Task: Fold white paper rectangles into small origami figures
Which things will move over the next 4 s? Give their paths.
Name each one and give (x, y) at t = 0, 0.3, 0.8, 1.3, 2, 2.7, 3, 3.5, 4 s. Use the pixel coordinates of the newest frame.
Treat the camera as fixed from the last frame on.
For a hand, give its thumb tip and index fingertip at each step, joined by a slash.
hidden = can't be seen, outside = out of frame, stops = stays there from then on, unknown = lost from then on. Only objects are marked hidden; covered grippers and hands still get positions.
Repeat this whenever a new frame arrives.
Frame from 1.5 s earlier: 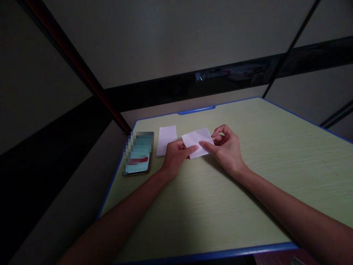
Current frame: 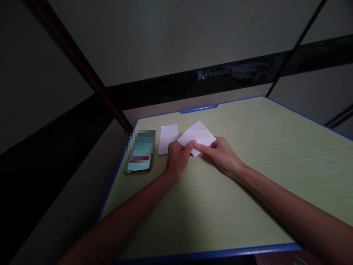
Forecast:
folded white paper: (197, 137) (196, 136) (194, 135) (194, 136) (191, 137) (197, 140) (199, 145) (193, 143) (193, 141)
left hand: (196, 141)/(197, 151) (196, 139)/(199, 144) (193, 138)/(196, 141) (195, 139)/(198, 144) (191, 138)/(194, 141) (198, 152)/(200, 147) (194, 148)/(196, 148) (186, 141)/(188, 143) (189, 142)/(189, 136)
right hand: (195, 147)/(196, 148) (192, 156)/(200, 150) (191, 155)/(192, 145) (201, 141)/(206, 146) (211, 135)/(208, 127) (206, 145)/(199, 144) (206, 146)/(200, 148) (207, 143)/(202, 145) (209, 141)/(204, 142)

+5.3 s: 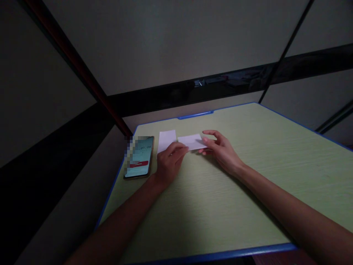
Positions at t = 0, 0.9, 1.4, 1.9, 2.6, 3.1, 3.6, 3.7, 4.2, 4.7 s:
folded white paper: (192, 142) (198, 155) (193, 154) (191, 146) (192, 147) (193, 147) (200, 154) (200, 153) (195, 148) (194, 149)
left hand: (186, 153)/(190, 151) (191, 149)/(186, 157) (187, 147)/(188, 151) (189, 146)/(184, 141) (188, 145)/(186, 148) (190, 147)/(187, 152) (195, 151)/(193, 158) (195, 151)/(192, 157) (186, 147)/(187, 150) (191, 150)/(185, 145)
right hand: (202, 138)/(203, 134) (197, 149)/(197, 148) (200, 146)/(195, 147) (202, 144)/(208, 141) (200, 145)/(205, 143) (198, 147)/(201, 140) (198, 153)/(196, 153) (198, 152)/(198, 151) (204, 145)/(203, 142) (203, 145)/(200, 144)

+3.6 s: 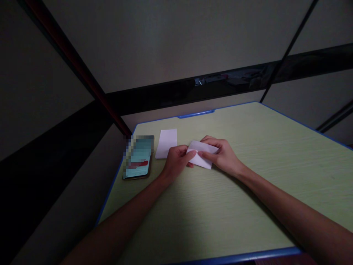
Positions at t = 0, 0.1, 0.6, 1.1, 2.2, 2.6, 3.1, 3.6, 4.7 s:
folded white paper: (202, 155) (201, 153) (196, 148) (195, 149) (193, 151) (195, 150) (197, 156) (194, 155) (194, 146)
left hand: (197, 151)/(195, 158) (196, 151)/(194, 157) (187, 147)/(189, 150) (192, 150)/(186, 145) (184, 142)/(186, 155) (195, 149)/(195, 160) (198, 154)/(196, 160) (196, 151)/(194, 158) (185, 142)/(186, 146)
right hand: (199, 154)/(198, 153) (199, 153)/(199, 151) (206, 145)/(205, 142) (205, 145)/(202, 144) (202, 144)/(202, 143) (202, 146)/(202, 143) (199, 151)/(201, 146) (194, 154)/(200, 156) (201, 146)/(204, 149)

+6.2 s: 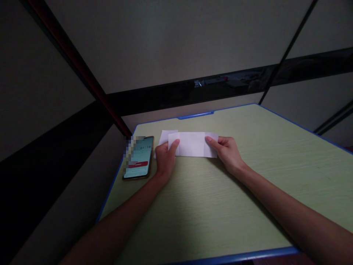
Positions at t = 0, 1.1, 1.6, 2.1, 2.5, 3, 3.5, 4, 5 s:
folded white paper: (192, 144) (199, 163) (194, 159) (196, 162) (197, 162) (197, 162) (197, 161) (199, 157) (200, 154)
left hand: (178, 140)/(175, 153) (195, 151)/(188, 143) (188, 147)/(191, 143) (190, 153)/(201, 145) (194, 153)/(200, 144) (189, 156)/(202, 149) (187, 153)/(201, 148) (197, 156)/(198, 148) (192, 154)/(195, 154)
right hand: (206, 139)/(206, 149) (200, 145)/(201, 153) (202, 143)/(205, 150) (201, 145)/(203, 150) (204, 142)/(207, 150) (207, 139)/(206, 144) (206, 139)/(211, 139) (204, 140)/(208, 147) (206, 139)/(213, 145)

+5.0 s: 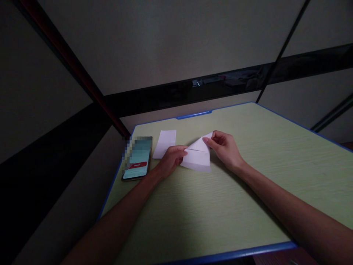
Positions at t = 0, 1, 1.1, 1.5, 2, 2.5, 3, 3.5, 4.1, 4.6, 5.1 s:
folded white paper: (198, 153) (196, 155) (196, 155) (196, 153) (197, 152) (198, 151) (198, 151) (198, 151) (197, 151) (194, 159) (195, 157)
left hand: (190, 154)/(193, 154) (190, 150)/(188, 160) (190, 149)/(187, 160) (189, 148)/(187, 158) (190, 149)/(189, 158) (191, 150)/(193, 155) (191, 149)/(191, 156) (191, 148)/(192, 157) (190, 148)/(188, 158) stops
right hand: (204, 139)/(211, 144) (202, 144)/(208, 147) (201, 144)/(205, 147) (198, 148)/(201, 150) (199, 147)/(200, 148) (199, 146)/(199, 147) (200, 146)/(200, 146) (200, 144)/(201, 145) (200, 144)/(202, 146) (197, 150)/(201, 154) (198, 148)/(201, 150)

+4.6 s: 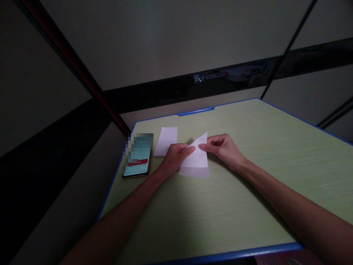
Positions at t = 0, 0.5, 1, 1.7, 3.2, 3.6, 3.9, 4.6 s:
folded white paper: (196, 156) (197, 154) (197, 153) (196, 151) (201, 149) (201, 151) (200, 154) (198, 175)
left hand: (196, 148)/(192, 157) (194, 148)/(191, 157) (193, 146)/(191, 156) (192, 146)/(190, 156) (188, 142)/(188, 150) (191, 146)/(187, 156) (195, 149)/(193, 156) (196, 147)/(195, 151)
right hand: (200, 147)/(204, 151) (201, 145)/(204, 148) (201, 146)/(205, 147) (201, 146)/(206, 148) (202, 142)/(204, 140) (201, 143)/(205, 141) (198, 151)/(201, 147) (195, 168)/(190, 164)

